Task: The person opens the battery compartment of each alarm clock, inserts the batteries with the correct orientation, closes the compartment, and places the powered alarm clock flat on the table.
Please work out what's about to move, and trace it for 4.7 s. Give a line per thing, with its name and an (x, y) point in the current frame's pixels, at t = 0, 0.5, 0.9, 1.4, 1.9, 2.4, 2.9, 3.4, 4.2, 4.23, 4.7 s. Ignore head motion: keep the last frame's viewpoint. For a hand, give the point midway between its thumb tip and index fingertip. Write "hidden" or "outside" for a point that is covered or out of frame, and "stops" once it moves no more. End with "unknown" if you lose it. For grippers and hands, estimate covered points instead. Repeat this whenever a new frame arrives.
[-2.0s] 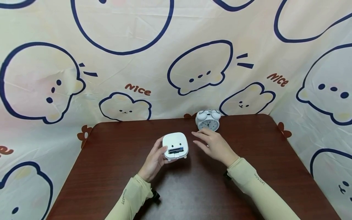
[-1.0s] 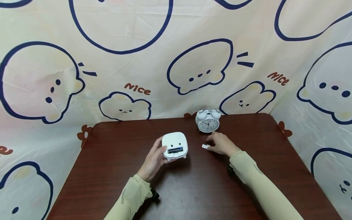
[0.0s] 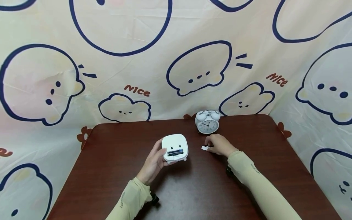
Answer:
small white battery cover: (205, 148) (205, 148) (205, 148) (205, 148) (203, 147) (200, 141) (198, 142) (197, 142) (196, 143) stops
right hand: (203, 148) (203, 148) (203, 148) (203, 148) (201, 147) (198, 144) (197, 145) (196, 146) (194, 146) stops

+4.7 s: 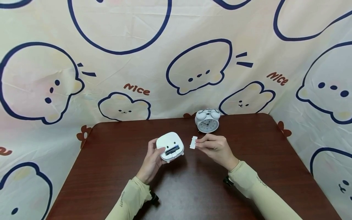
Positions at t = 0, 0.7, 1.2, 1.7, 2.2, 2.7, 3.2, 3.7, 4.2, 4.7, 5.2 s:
small white battery cover: (194, 142) (191, 144) (183, 151) (182, 152) (180, 153) (179, 154) stops
left hand: (159, 143) (163, 147) (164, 146) (165, 147) (167, 147) stops
right hand: (193, 147) (190, 149) (182, 156) (180, 157) (180, 157) (180, 156) stops

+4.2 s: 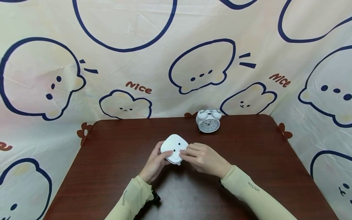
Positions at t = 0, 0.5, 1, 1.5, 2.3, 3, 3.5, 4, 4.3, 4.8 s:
white square alarm clock: (174, 149) (174, 149) (175, 148) (174, 149) (173, 148) (178, 148) (182, 144) (179, 147) stops
right hand: (179, 157) (179, 155) (179, 156) (178, 156) (178, 155) (175, 148) (179, 141) (176, 145) (175, 146) (172, 152)

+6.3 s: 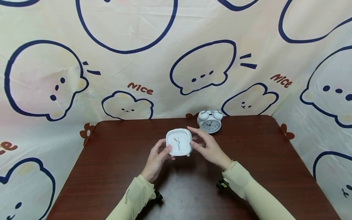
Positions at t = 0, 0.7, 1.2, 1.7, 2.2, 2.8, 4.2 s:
white square alarm clock: (179, 142) (180, 144) (180, 144) (180, 145) (174, 141) (166, 130) (170, 126)
left hand: (169, 144) (170, 144) (170, 145) (169, 145) (164, 141) (157, 130) (160, 125)
right hand: (185, 136) (184, 138) (184, 140) (183, 141) (178, 136) (169, 127) (172, 124)

